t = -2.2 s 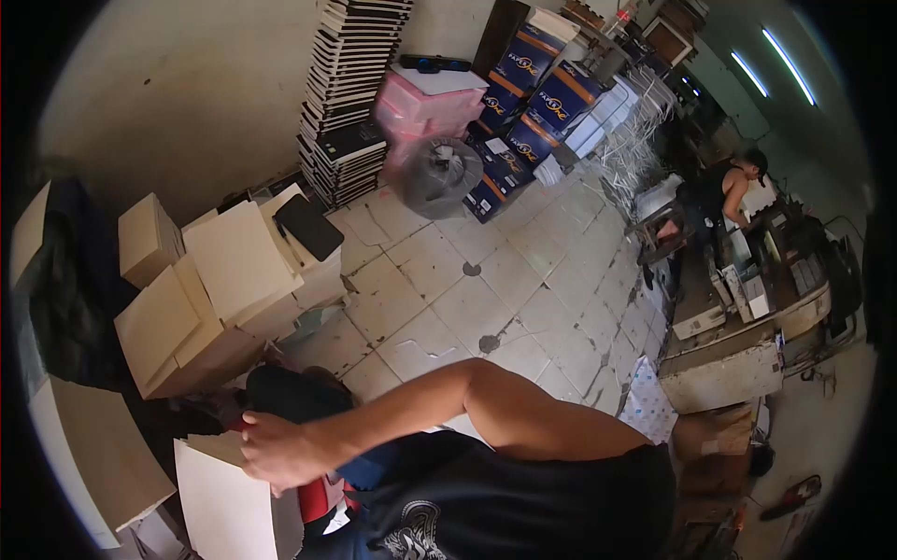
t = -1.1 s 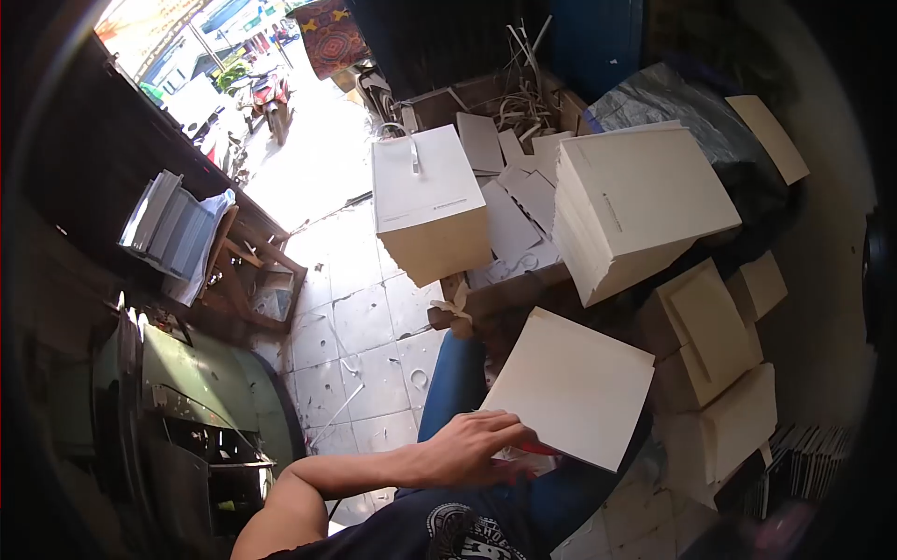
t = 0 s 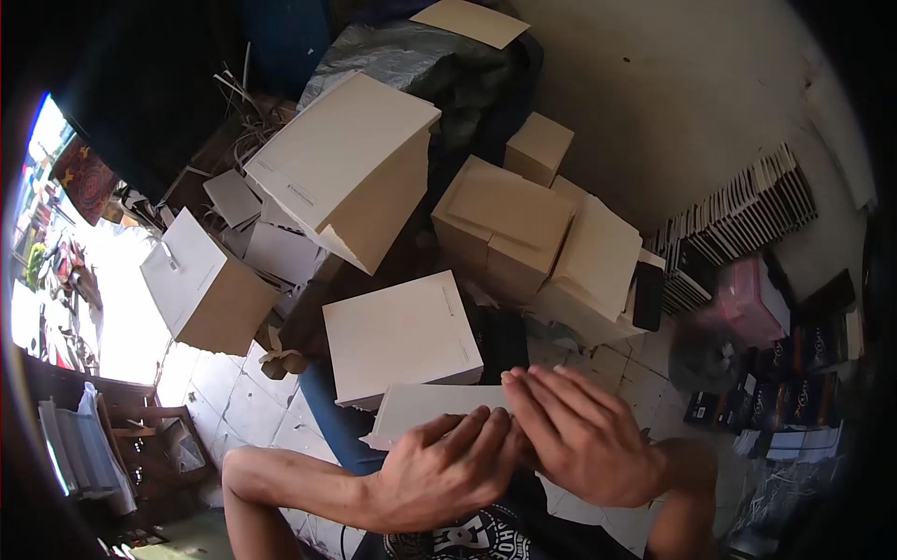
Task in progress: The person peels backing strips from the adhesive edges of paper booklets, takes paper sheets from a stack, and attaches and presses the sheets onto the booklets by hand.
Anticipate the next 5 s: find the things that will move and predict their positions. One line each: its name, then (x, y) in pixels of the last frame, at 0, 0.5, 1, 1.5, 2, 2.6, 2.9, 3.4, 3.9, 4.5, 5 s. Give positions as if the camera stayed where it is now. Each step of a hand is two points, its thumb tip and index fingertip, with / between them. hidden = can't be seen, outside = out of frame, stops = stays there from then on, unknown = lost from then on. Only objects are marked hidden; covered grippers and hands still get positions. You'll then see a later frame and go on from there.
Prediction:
cream paper booklet: (435, 413) (559, 250) (507, 207) stops
blank cream paper sheet: (600, 253) (600, 253) (600, 253) (600, 252) (504, 420) (427, 443) (436, 464) (624, 345) (628, 257) (623, 244) (425, 323)
white backing strip: hidden hidden hidden hidden hidden hidden (484, 421) (172, 237) (195, 232) hidden hidden
left hand: (488, 456)/(509, 422) (277, 426)/(253, 397) (305, 460)/(298, 440) (497, 418)/(513, 370) (436, 410)/(446, 407) (432, 429)/(421, 402) (466, 439)/(451, 409) (185, 209)/(171, 206) (347, 402)/(334, 400) (327, 394)/(339, 401) (292, 427)/(285, 425)
right hand: (524, 428)/(521, 380) (600, 260)/(585, 222) (532, 268)/(543, 244) (589, 291)/(594, 280) (570, 382)/(571, 364) (451, 416)/(449, 413) (471, 416)/(472, 423) (707, 401)/(685, 419) (675, 348)/(663, 322) (620, 339)/(619, 314) (476, 350)/(478, 324)

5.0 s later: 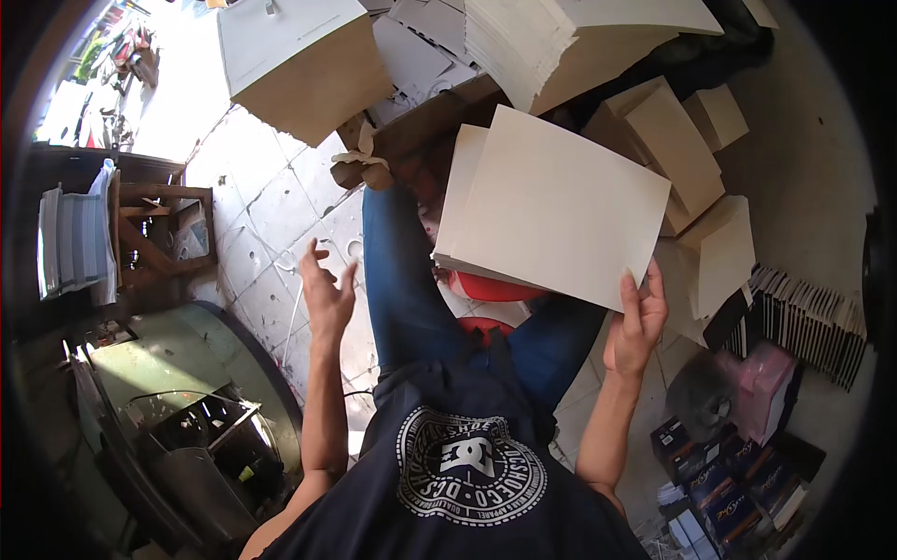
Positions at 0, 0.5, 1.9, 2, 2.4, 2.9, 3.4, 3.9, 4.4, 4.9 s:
cream paper booklet: (462, 196) (462, 196) hidden hidden hidden hidden hidden hidden (596, 212) (524, 221)
blank cream paper sheet: (556, 206) (538, 201) (539, 204) (539, 204) (539, 206) (550, 208) (544, 208) (551, 213) hidden hidden
left hand: (341, 255)/(330, 249) (438, 257)/(431, 247) (441, 256)/(433, 245) (440, 255)/(434, 247) (440, 242)/(435, 250) (439, 240)/(435, 251) (437, 242)/(433, 247) (442, 249)/(437, 256) (468, 322)/(472, 279) (392, 276)/(384, 284)
right hand: (628, 279)/(637, 251) (614, 254)/(619, 229) (606, 248)/(615, 223) (605, 247)/(616, 224) (604, 248)/(607, 234) (603, 252)/(614, 270) (598, 260)/(651, 228) (558, 321)/(599, 276) (625, 315)/(656, 266) (554, 385)/(554, 374)

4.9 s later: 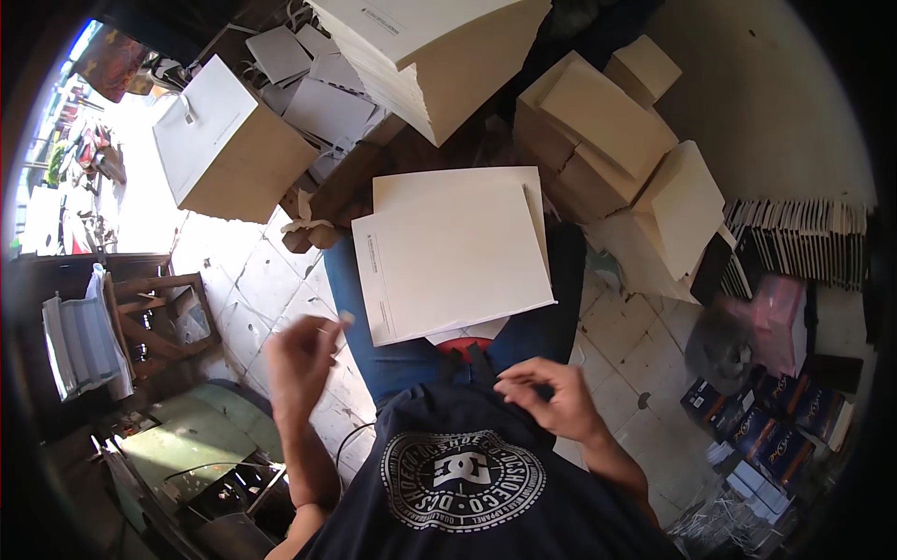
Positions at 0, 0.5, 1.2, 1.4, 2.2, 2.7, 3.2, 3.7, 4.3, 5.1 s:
blank cream paper sheet: (684, 207) (692, 201) (578, 341) (504, 328) (518, 349) (742, 251) (442, 238) (462, 257) (466, 257) (456, 257)
left hand: (336, 324)/(335, 331) (556, 353)/(561, 325) (483, 332)/(488, 300) (404, 275)/(348, 227) (493, 315)/(486, 305) (236, 49)/(213, 32) (360, 274)/(369, 286) (387, 277)/(383, 306) (389, 280)/(387, 301) (387, 285)/(365, 321)
right hand: (507, 389)/(507, 378) (664, 225)/(688, 215) (657, 326)/(652, 302) (596, 329)/(597, 302) (604, 356)/(603, 347) (759, 377)/(760, 346) (541, 255)/(558, 263) (537, 262)/(554, 269) (547, 280)/(566, 277) (548, 312)/(561, 303)

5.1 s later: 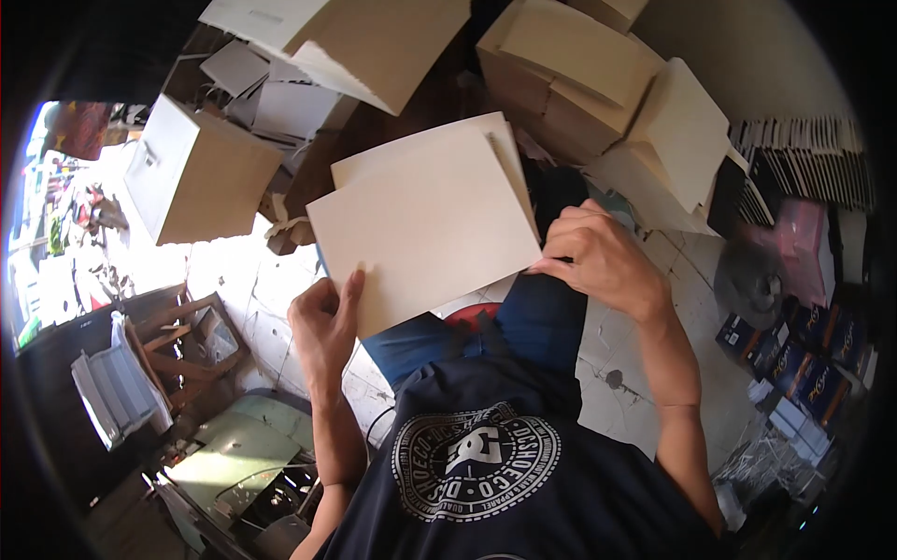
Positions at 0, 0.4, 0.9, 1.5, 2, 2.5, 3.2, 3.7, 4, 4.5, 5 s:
cream paper booklet: (507, 168) hidden hidden hidden hidden hidden (634, 42) (563, 42) stops
blank cream paper sheet: (685, 133) (685, 133) (685, 133) (685, 133) (685, 133) (685, 133) (685, 133) (685, 133) (684, 118) (691, 145) (506, 259)
left hand: (357, 273)/(345, 313) (363, 334)/(346, 328) (366, 337)/(356, 332) (357, 327)/(354, 335) (360, 308)/(382, 335) (355, 305)/(376, 344) (277, 358)/(294, 342) (326, 354)/(313, 334) (338, 350)/(327, 325) (607, 358)/(567, 221) (336, 310)/(355, 281)
right hand: (537, 271)/(550, 259) (534, 272)/(548, 259) (533, 272)/(547, 258) (534, 272)/(545, 258) (532, 272)/(549, 258) (407, 343)/(388, 291) (755, 134)/(743, 80) (561, 117)/(562, 92) (638, 144)/(672, 115) (717, 214)/(733, 195) (591, 253)/(592, 229)

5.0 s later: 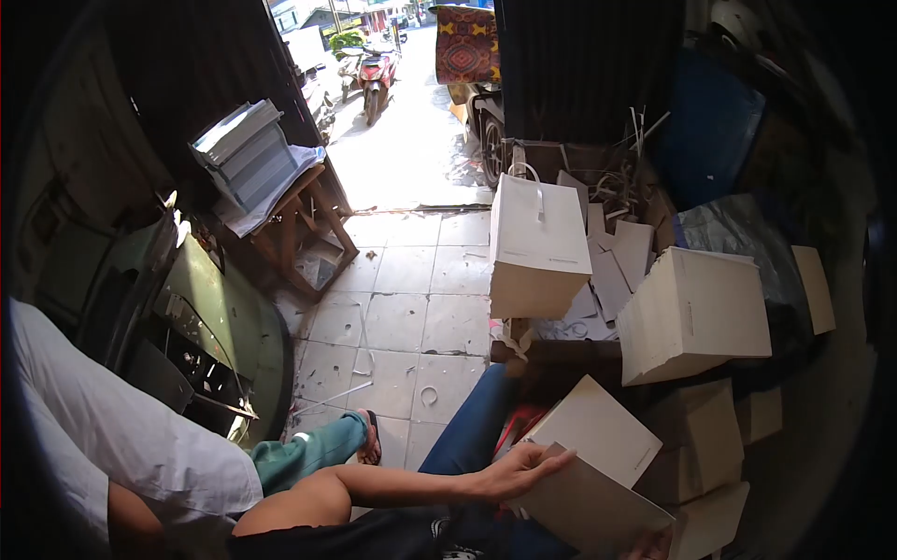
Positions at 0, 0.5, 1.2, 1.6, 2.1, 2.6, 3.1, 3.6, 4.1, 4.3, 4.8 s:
blank cream paper sheet: (596, 507) (560, 490) (569, 532) outside (654, 469) (607, 439) (604, 441) (605, 442) (605, 445) stops
left hand: (568, 457)/(576, 452) (609, 524)/(630, 502) (623, 557)/(652, 540) (682, 250)/(689, 231) (559, 409)/(549, 405) (531, 455)/(532, 445) (530, 451)/(528, 447) (542, 448)/(527, 461) stops
right hand: (644, 534)/(648, 527) (626, 535)/(634, 526) (644, 553)/(635, 553) unknown

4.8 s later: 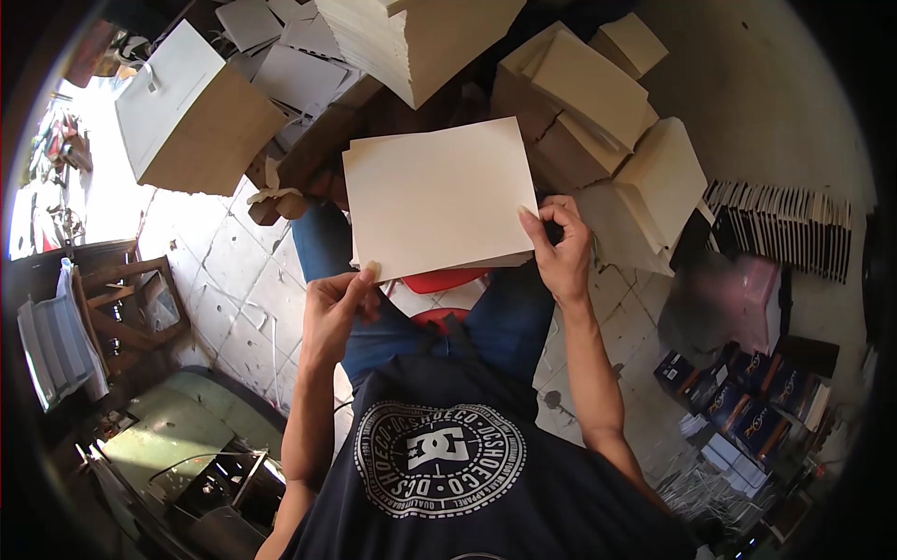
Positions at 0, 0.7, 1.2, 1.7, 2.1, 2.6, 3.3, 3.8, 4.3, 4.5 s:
cream paper booklet: hidden hidden (439, 173) (430, 215) stops
blank cream paper sheet: (666, 179) (666, 179) (666, 179) (671, 172) (679, 190) (456, 322) (433, 375) (727, 266) (408, 204) (420, 201)
left hand: (369, 266)/(377, 296) (363, 282)/(375, 307) (382, 301)/(410, 307) (339, 308)/(352, 319) (522, 358)/(506, 265) (359, 294)/(354, 265) (522, 336)/(520, 310) unknown
right hand: (524, 215)/(540, 217) (482, 304)/(536, 221) (549, 258)/(546, 237) (648, 198)/(677, 178) (680, 244)/(674, 249) (562, 289)/(551, 275) (522, 331)/(526, 330) (746, 396)/(726, 387) (533, 223)/(536, 223) (519, 219)/(531, 224)

